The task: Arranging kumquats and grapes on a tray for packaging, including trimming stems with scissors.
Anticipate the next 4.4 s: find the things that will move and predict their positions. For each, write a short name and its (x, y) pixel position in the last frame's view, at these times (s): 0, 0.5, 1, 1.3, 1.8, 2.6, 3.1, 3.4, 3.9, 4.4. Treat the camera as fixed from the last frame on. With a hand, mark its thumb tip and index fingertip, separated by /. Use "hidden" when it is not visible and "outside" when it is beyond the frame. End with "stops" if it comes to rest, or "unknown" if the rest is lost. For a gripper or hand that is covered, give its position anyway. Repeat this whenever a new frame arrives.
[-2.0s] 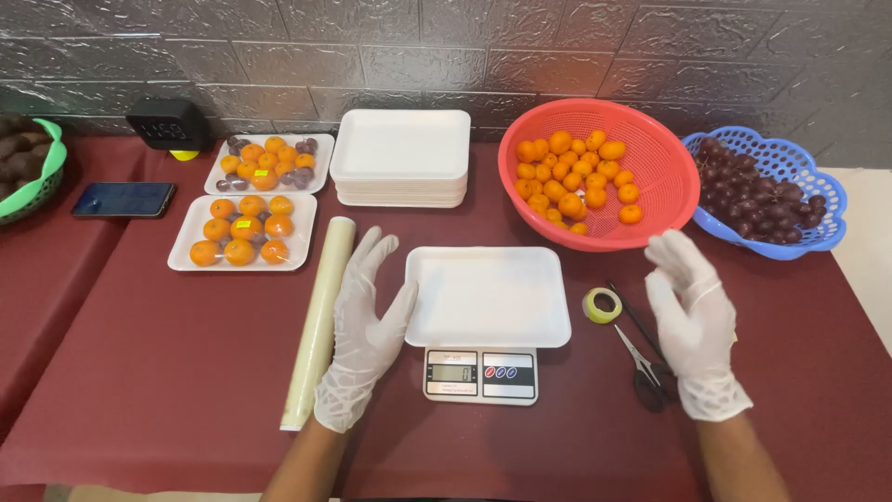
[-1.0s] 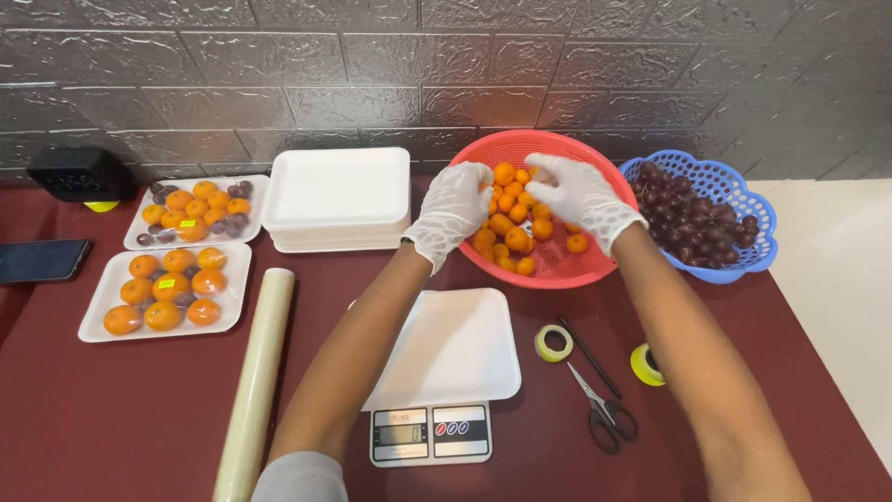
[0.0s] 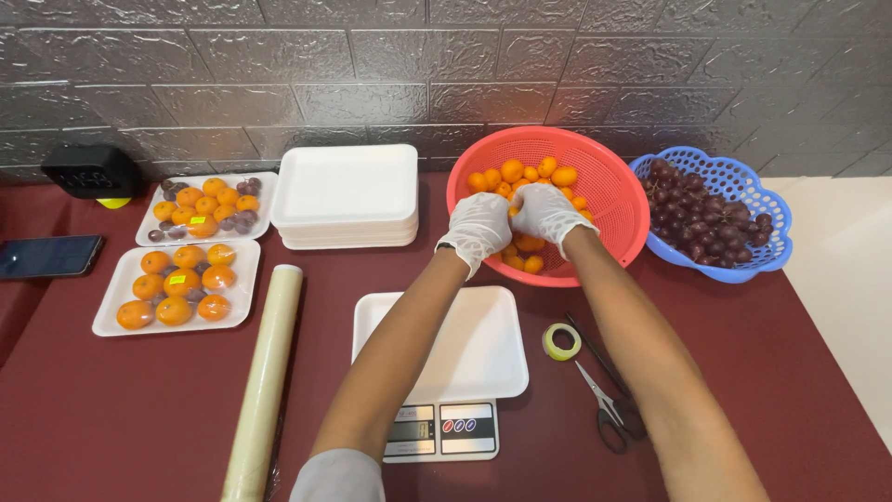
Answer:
plump orange kumquat: (513, 212) (510, 198) (481, 207) (492, 203) (523, 197) (520, 217) (518, 229) stops
left hand: (505, 211)/(499, 215) (505, 215)/(496, 180) (493, 225)/(480, 184) (505, 220)/(495, 181) (523, 210)/(516, 187) (522, 232)/(521, 221) (506, 173)/(507, 173) (515, 171)/(518, 173) (542, 180)/(543, 180) (547, 188)/(556, 177)
right hand: (503, 221)/(510, 212) (512, 201)/(513, 181) (487, 220)/(484, 184) (495, 217)/(495, 182) (535, 189)/(536, 164) (571, 184)/(571, 157) (546, 183)/(549, 161) (555, 185)/(560, 166) (561, 188)/(567, 174) (567, 168)/(569, 169)

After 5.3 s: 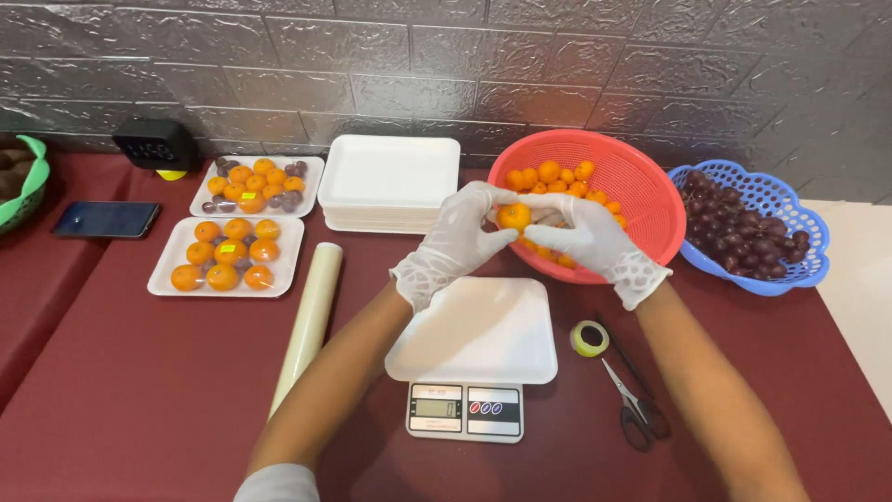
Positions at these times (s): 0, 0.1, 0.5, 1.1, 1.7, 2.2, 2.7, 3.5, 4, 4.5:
large orange kumquat: (514, 216) (499, 238) (471, 303) (470, 321) (465, 321) (466, 322) stops
left hand: (513, 236)/(515, 197) (500, 262)/(502, 219) (474, 326)/(472, 281) (468, 340)/(472, 303) (462, 341)/(467, 303) (465, 343)/(470, 303) stops
right hand: (520, 236)/(520, 198) (503, 260)/(505, 216) (467, 333)/(463, 284) (470, 343)/(466, 304) (467, 344)/(461, 304) (467, 344)/(463, 304) stops

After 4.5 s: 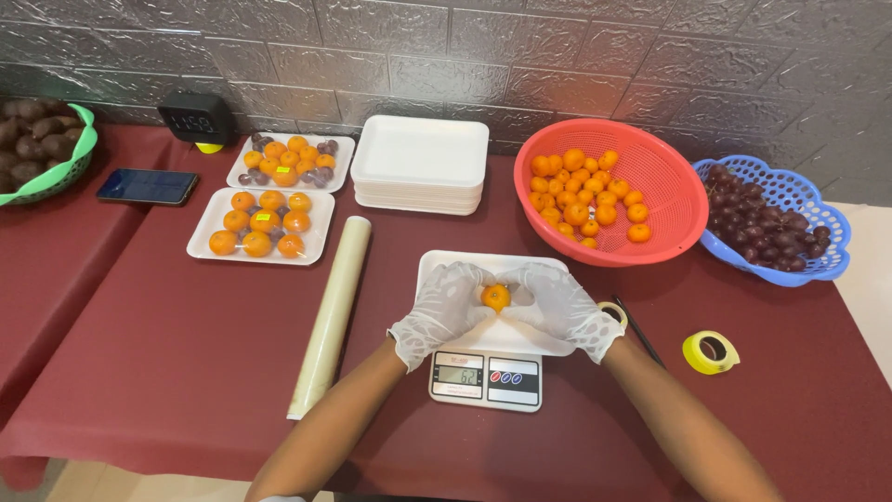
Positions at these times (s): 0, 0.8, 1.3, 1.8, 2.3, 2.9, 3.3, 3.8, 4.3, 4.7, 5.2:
left hand: (489, 317)/(497, 283) (494, 282)/(492, 253) (504, 284)/(504, 258) (514, 283)/(514, 260) (518, 287)/(519, 264) (528, 284)/(528, 267) (534, 256)/(539, 238) (576, 201)/(577, 187) (596, 219)/(598, 213) (603, 225)/(605, 215) (609, 228)/(611, 216)
right hand: (492, 313)/(493, 277) (522, 295)/(521, 263) (531, 291)/(527, 268) (540, 288)/(533, 268) (534, 290)/(526, 272) (542, 289)/(534, 271) (589, 248)/(580, 232) (640, 181)/(637, 162) (617, 220)/(620, 208) (625, 237)/(628, 223) (620, 238)/(625, 219)

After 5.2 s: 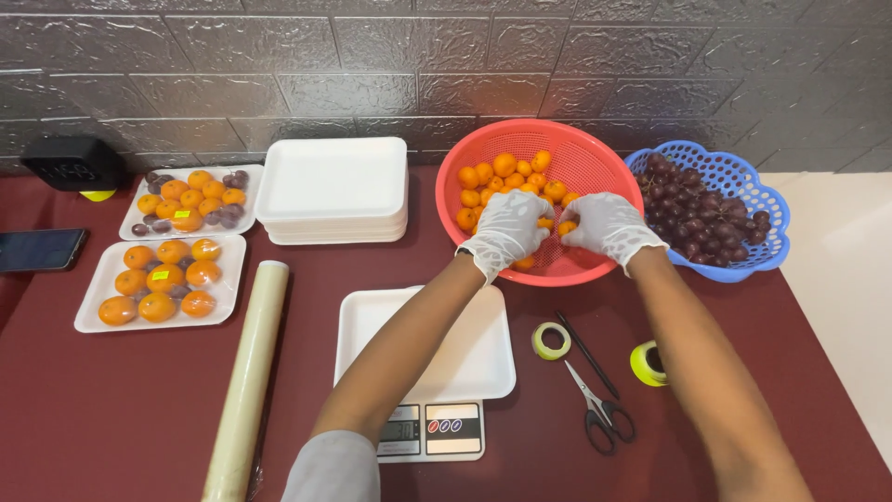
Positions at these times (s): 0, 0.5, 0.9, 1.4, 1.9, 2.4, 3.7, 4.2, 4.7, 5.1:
small orange kumquat: (567, 229) (538, 203) (495, 204) (460, 285) (472, 301) stops
left hand: (547, 233)/(549, 220) (530, 215)/(533, 188) (495, 208)/(498, 184) (459, 292)/(463, 263) (471, 307)/(467, 285) (470, 303)/(474, 284) (452, 270)/(451, 255) (455, 267)/(454, 253) (512, 221)/(512, 209) (533, 222)/(530, 215)
right hand: (561, 242)/(565, 219) (537, 219)/(538, 183) (507, 220)/(508, 173) (475, 293)/(468, 251) (479, 313)/(477, 276) (480, 312)/(477, 277) (506, 290)/(503, 263) (525, 261)/(525, 238) (582, 194)/(583, 162) (544, 222)/(543, 201)

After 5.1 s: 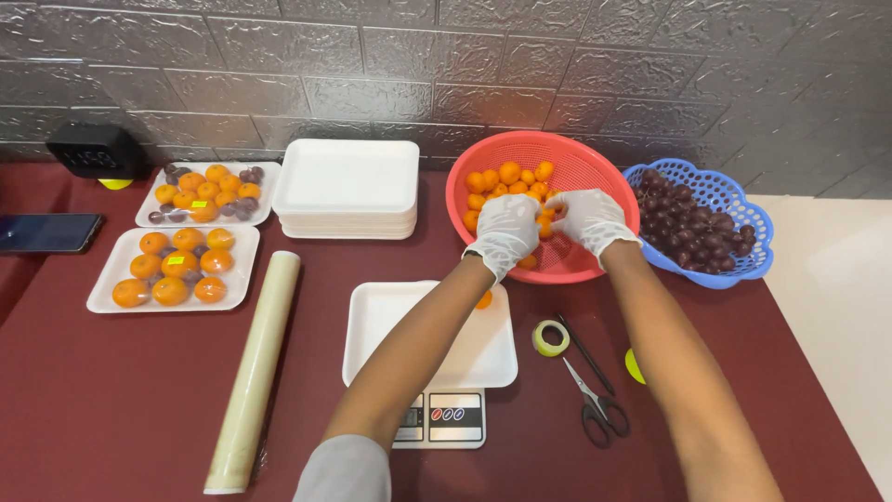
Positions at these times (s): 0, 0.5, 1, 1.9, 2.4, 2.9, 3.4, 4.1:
medium orange kumquat: (546, 230) (547, 222) (540, 210) (484, 326) (486, 356) stops
left hand: (538, 227)/(535, 221) (534, 231)/(533, 224) (522, 224)/(523, 192) (481, 339)/(479, 308) (486, 371)/(478, 343) (484, 372)/(475, 344) (489, 363)/(483, 330) (473, 326)/(467, 311)
right hand: (548, 228)/(547, 209) (534, 238)/(538, 215) (543, 225)/(545, 202) (498, 337)/(497, 300) (496, 370)/(494, 338) (496, 370)/(495, 337) (504, 365)/(501, 330) (500, 349)/(498, 321)

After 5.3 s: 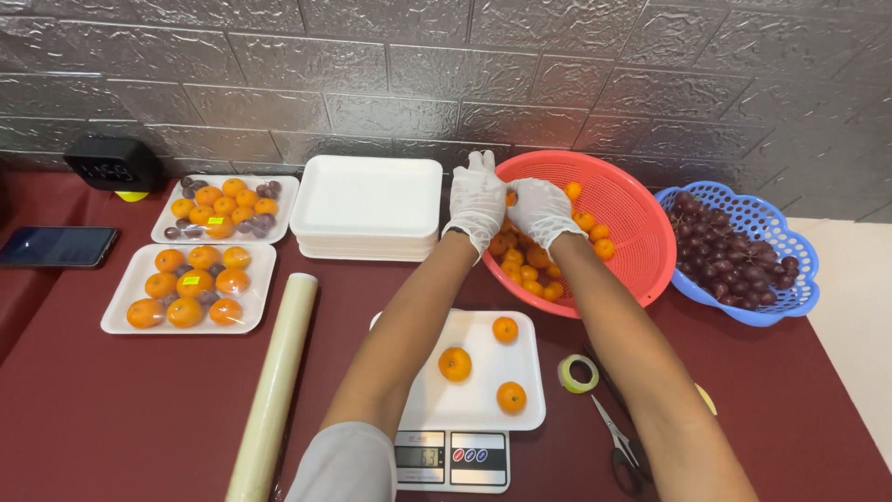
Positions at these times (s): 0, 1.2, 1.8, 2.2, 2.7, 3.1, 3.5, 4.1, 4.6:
round orange kumquat: (510, 197) (471, 255) (401, 312) (383, 305) (391, 308) (394, 322) (395, 329) (396, 330) (401, 338)
left hand: (492, 194)/(491, 179) (473, 273)/(467, 233) (421, 328)/(409, 284) (396, 310)/(392, 278) (381, 305)/(390, 286) (382, 330)/(388, 312) (389, 342)/(388, 323) (388, 342)/(391, 319) (397, 323)/(397, 303)
right hand: (504, 205)/(502, 192) (477, 250)/(467, 223) (388, 319)/(384, 289) (378, 330)/(367, 290) (393, 328)/(393, 286) (405, 342)/(397, 302) (401, 348)/(391, 314) (404, 348)/(393, 309) (430, 317)/(416, 291)

